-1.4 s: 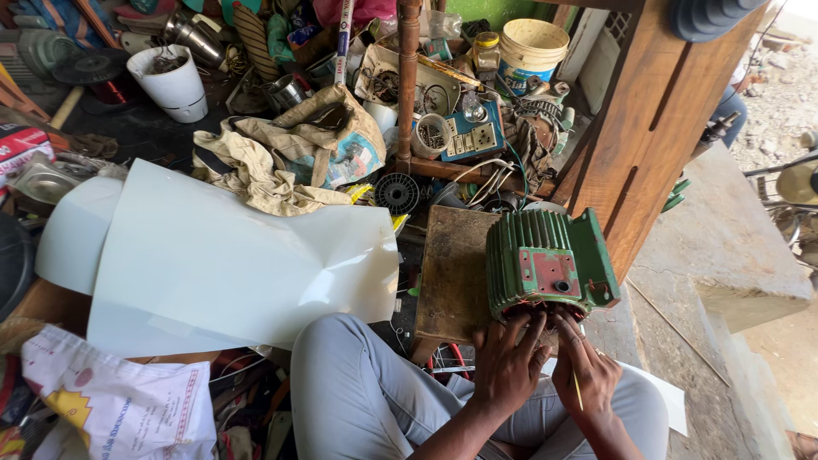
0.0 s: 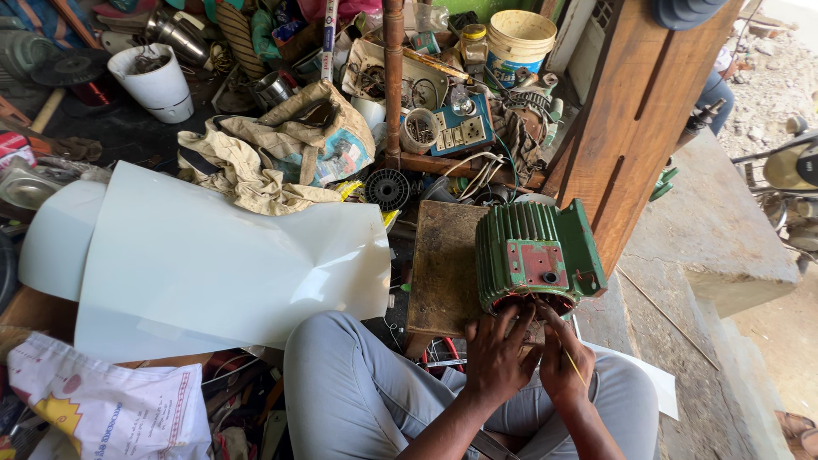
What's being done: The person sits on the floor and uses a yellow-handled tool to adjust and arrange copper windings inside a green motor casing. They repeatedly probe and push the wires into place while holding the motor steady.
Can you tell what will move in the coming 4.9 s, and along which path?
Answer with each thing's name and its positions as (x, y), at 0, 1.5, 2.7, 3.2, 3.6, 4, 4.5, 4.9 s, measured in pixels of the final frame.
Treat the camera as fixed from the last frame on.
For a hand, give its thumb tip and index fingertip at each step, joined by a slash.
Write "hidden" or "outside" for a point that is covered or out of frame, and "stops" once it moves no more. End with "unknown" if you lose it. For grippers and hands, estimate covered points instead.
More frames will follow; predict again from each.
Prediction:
thin yellow stick tool: (573, 365) (682, 409) (573, 381) (537, 348) hidden hidden hidden (539, 358)
left hand: (539, 349)/(526, 307) (481, 251)/(459, 216) (520, 316)/(493, 280) (510, 313)/(484, 283) (505, 306)/(467, 276) (505, 307)/(465, 273) (494, 340)/(490, 306) (506, 337)/(498, 302)
right hand: (551, 327)/(545, 307) (658, 394)/(650, 390) (558, 366)/(562, 354) (521, 316)/(517, 313) (510, 312)/(508, 313) (511, 312)/(511, 317) (509, 325)/(509, 317) (522, 321)/(526, 321)

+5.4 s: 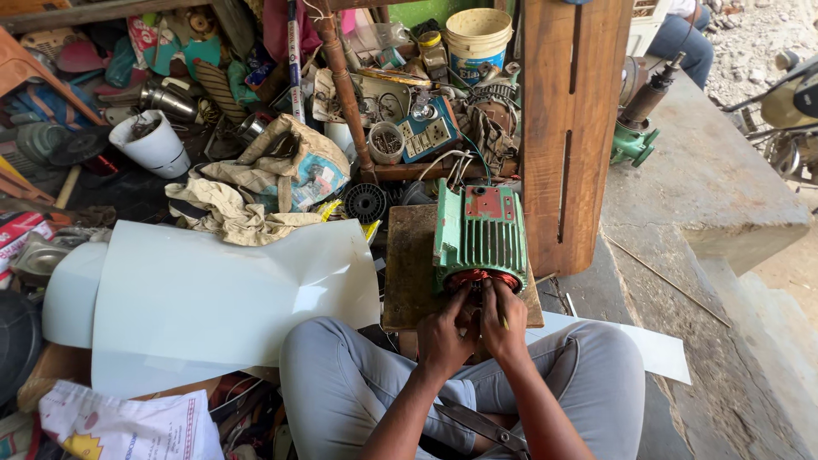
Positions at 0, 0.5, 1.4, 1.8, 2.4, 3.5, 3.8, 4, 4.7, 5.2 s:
thin yellow stick tool: (504, 321) (505, 318) hidden hidden hidden (506, 306) (514, 320) (506, 314) (510, 333) (504, 350)
left hand: (473, 321)/(466, 280) (473, 318)/(466, 284) (465, 316)/(470, 289) (469, 314)/(473, 294) (470, 309)/(465, 289) (471, 279)/(430, 255) (465, 282)/(429, 257) (465, 283)/(429, 257) (472, 291)/(431, 254) (470, 291)/(435, 257)
right hand: (489, 285)/(488, 288) (487, 289)/(486, 289) (471, 302)/(478, 289) (480, 329)/(477, 280) (485, 329)/(476, 295) (491, 284)/(482, 287) (491, 289)/(482, 281) (484, 281)/(480, 274) (486, 306)/(472, 282) (491, 325)/(478, 293)

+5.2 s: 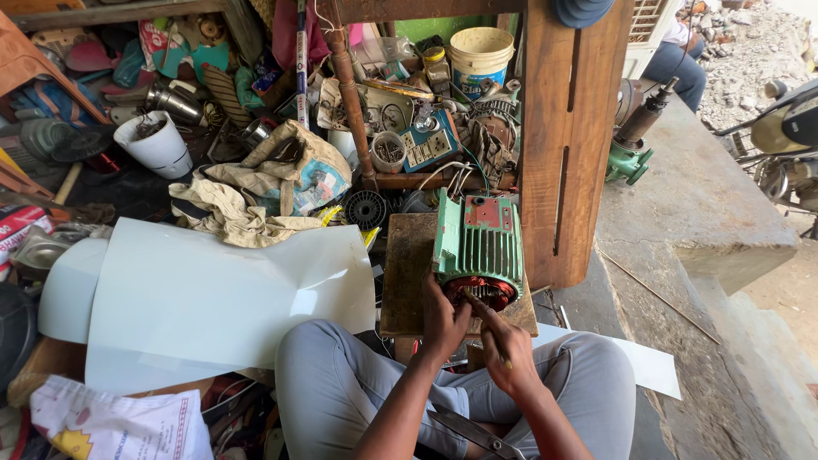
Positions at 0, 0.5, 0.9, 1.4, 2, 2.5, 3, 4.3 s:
thin yellow stick tool: (501, 358) (509, 343) (501, 347) (506, 338) (498, 340) (513, 334) (510, 334) (515, 356)
right hand: (489, 333)/(477, 301) (491, 313)/(483, 299) (491, 322)/(475, 296) (490, 318)/(482, 298) (478, 312)/(474, 296) (480, 312)/(479, 303) (484, 302)/(482, 293) (484, 313)/(481, 295)

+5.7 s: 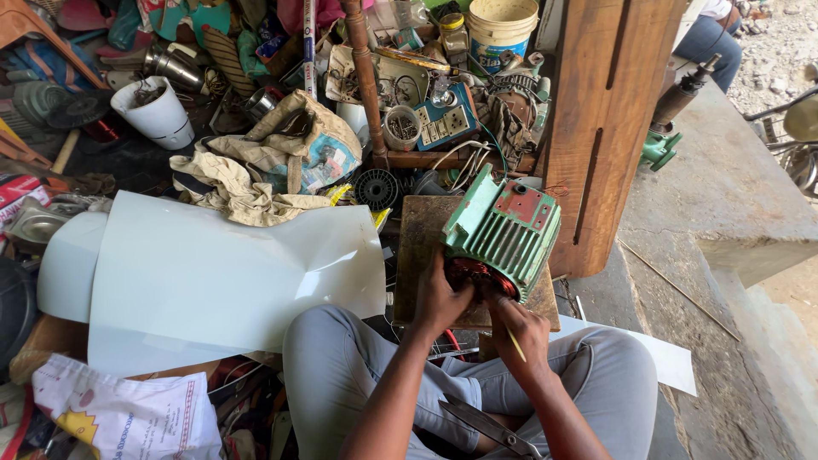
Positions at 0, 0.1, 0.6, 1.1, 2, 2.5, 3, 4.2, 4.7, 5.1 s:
thin yellow stick tool: (514, 341) (524, 331) (526, 327) (502, 319) (516, 322) (524, 326) (538, 347) (520, 334) (524, 331) (516, 335)
right hand: (494, 306)/(488, 292) (498, 302)/(497, 285) (500, 296)/(496, 288) (488, 299)/(488, 289) (486, 297)/(484, 286) (490, 296)/(491, 290) (507, 303)/(506, 288) (493, 301)/(492, 284) stops

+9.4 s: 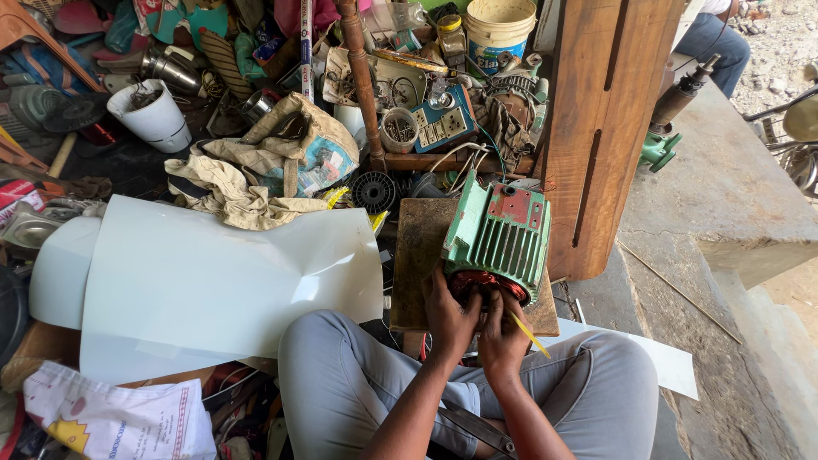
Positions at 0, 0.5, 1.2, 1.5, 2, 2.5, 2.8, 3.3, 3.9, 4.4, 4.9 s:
thin yellow stick tool: (527, 332) (489, 327) (518, 327) (522, 334) (520, 330) (520, 333) (520, 343) (510, 313) (508, 315) (490, 320) (506, 352)
right hand: (496, 297)/(493, 291) (481, 302)/(481, 293) (490, 300)/(487, 291) (493, 300)/(493, 293) (490, 298)/(489, 293) (492, 295)/(492, 295) (500, 311)/(495, 294) (488, 293)/(493, 299) (493, 290)/(494, 298) (480, 301)/(481, 290) (490, 325)/(486, 297)

